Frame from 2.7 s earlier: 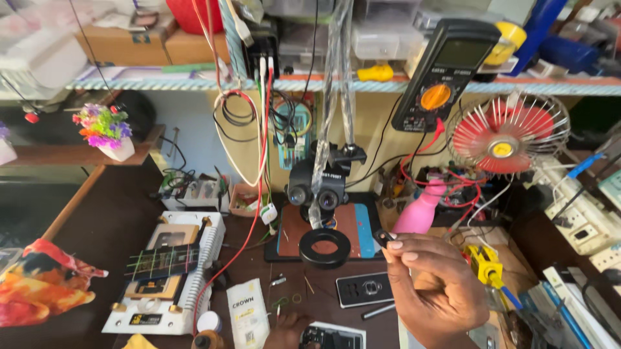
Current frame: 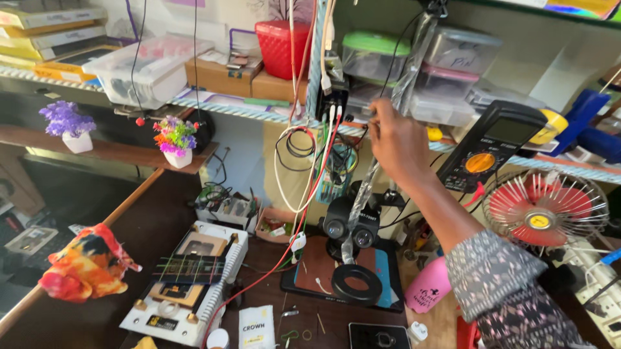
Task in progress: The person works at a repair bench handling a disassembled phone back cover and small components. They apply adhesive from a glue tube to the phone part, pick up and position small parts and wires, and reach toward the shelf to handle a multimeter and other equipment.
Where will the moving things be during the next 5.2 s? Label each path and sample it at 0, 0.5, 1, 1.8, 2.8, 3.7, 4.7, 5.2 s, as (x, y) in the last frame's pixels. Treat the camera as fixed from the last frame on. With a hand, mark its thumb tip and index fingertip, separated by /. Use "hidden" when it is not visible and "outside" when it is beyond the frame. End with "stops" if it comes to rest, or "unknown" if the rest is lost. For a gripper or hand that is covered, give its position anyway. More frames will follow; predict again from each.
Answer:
small metallic part: (290, 312) (290, 312) (290, 312) (290, 312) (290, 312) (290, 312) (296, 313) (303, 312)
left hand: outside/(316, 337) outside outside outside outside outside (295, 336)/(293, 317) (302, 321)/(299, 316)
right hand: (373, 121)/(377, 107) (383, 125)/(377, 97) (454, 260)/(463, 254) (312, 320)/(307, 319) (295, 326)/(295, 323) (315, 323)/(310, 320) outside (319, 326)/(315, 324)

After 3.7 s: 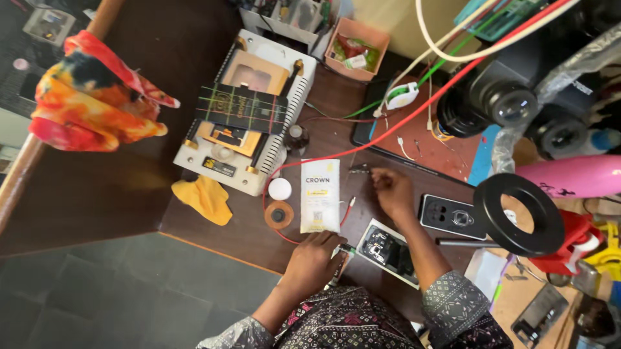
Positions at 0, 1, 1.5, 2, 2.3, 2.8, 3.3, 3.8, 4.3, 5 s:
small metallic part: (360, 170) (362, 169) (372, 172) (334, 116) hidden hidden hidden hidden hidden hidden
left hand: (343, 256)/(343, 242) (353, 183)/(354, 165) (367, 175)/(363, 169) (342, 202)/(334, 190) (342, 225)/(336, 214) (337, 232)/(332, 221) (335, 237)/(329, 226) (334, 240)/(330, 229) (341, 236)/(338, 225) (351, 219)/(351, 213)
right hand: (375, 173)/(370, 168) (381, 204)/(377, 199) (381, 180)/(376, 177) (347, 105)/(345, 105) (355, 52)/(356, 47) (396, 166)/(393, 156) (421, 153)/(421, 151) (420, 143)/(418, 138) (404, 185)/(406, 184) (410, 185)/(407, 182)

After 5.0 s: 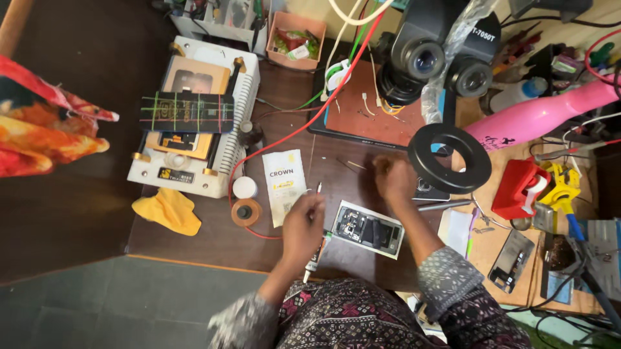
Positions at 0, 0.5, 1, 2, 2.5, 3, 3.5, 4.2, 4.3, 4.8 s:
white CROWN packet: (285, 184) (285, 184) (285, 184) (285, 184) (285, 184) (285, 184) (290, 178) (314, 165) (319, 165) (318, 217)
short white wire: hidden hidden hidden (336, 183) (307, 192) hidden hidden (317, 201) stops
left hand: (324, 205)/(323, 199) (331, 166)/(333, 164) (319, 172)/(320, 166) (335, 181)/(328, 173) (314, 195)/(307, 187) (309, 209)/(291, 191) (303, 185)/(278, 165) (304, 154)/(301, 146) (306, 162)/(305, 153) (311, 222)/(303, 202)
right hand: (375, 163)/(373, 161) (364, 168)/(368, 168) (368, 165)/(365, 160) (345, 188)/(340, 180) (352, 110)/(354, 108) (357, 165)/(358, 163) (350, 143)/(348, 137) (317, 166)/(313, 149) (321, 170)/(317, 155) (336, 213)/(326, 193)

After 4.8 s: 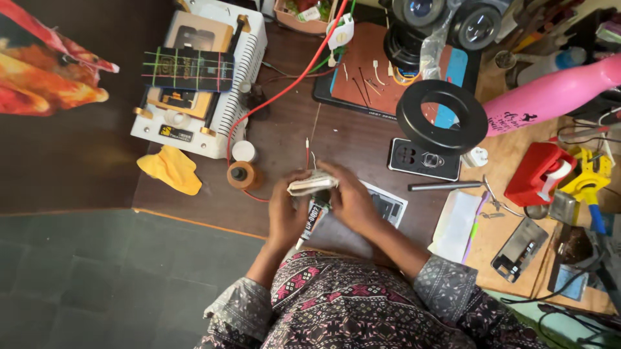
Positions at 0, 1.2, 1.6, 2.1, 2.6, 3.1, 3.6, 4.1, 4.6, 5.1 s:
white CROWN packet: (312, 184) (248, 225) (243, 215) (240, 211) (241, 212) (239, 214) (244, 216) (266, 213) (258, 216) (238, 225)
left hand: (311, 193)/(303, 172) (265, 235)/(254, 226) (261, 225)/(252, 218) (258, 221)/(251, 213) (260, 221)/(252, 213) (258, 222)/(249, 214) (261, 224)/(253, 214) (277, 221)/(270, 209) (272, 222)/(265, 210) (256, 229)/(249, 220)
right hand: (338, 187)/(329, 166) (305, 124)/(304, 120) (306, 119)/(307, 117) (295, 128)/(295, 124) (296, 136)/(297, 133) (296, 123)/(295, 120) (303, 126)/(303, 123) (369, 192)/(369, 189) (351, 172)/(348, 166) (297, 142)/(293, 140)

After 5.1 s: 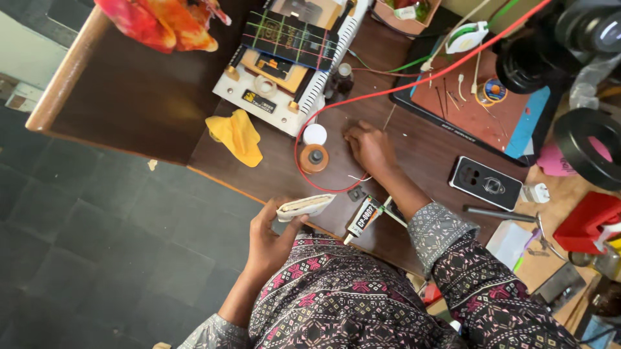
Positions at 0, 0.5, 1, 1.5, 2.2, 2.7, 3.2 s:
white CROWN packet: (306, 207) (301, 204) (300, 200) (321, 199) (312, 197) (313, 189) (354, 199)
small dark square cover plate: (356, 194) (356, 194) (356, 194) (356, 194) (354, 193) (422, 203) outside
left hand: (304, 215)/(298, 205) (301, 213)/(295, 203) (301, 209)/(294, 198) (318, 209)/(313, 194) (312, 207)/(306, 190) (310, 202)/(306, 183) (351, 210)/(349, 189)
right hand: (350, 138)/(346, 135) (349, 116)/(351, 115) (347, 130)/(349, 127) (412, 205)/(413, 204) (348, 201)/(354, 188) (412, 210)/(416, 198) outside

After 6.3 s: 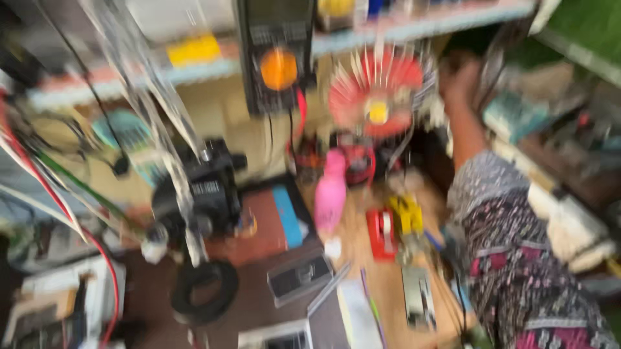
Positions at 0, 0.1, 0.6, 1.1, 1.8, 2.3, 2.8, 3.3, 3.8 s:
purple and green toothbrush: (373, 305) (373, 305) (373, 307) (383, 245) (300, 120) hidden hidden hidden hidden
gray metal screwdriver: (329, 289) (329, 289) (329, 289) (329, 289) (329, 289) (329, 289) (340, 289) (290, 151) hidden
left hand: (248, 335)/(236, 322) outside outside outside outside outside outside outside outside
right hand: (444, 53)/(450, 48) (455, 64)/(457, 66) (378, 307)/(381, 300) (379, 249)/(378, 238) (305, 120)/(308, 111) (324, 232)/(327, 222) (341, 282)/(371, 253) (298, 157)/(303, 142) (299, 147)/(308, 133)

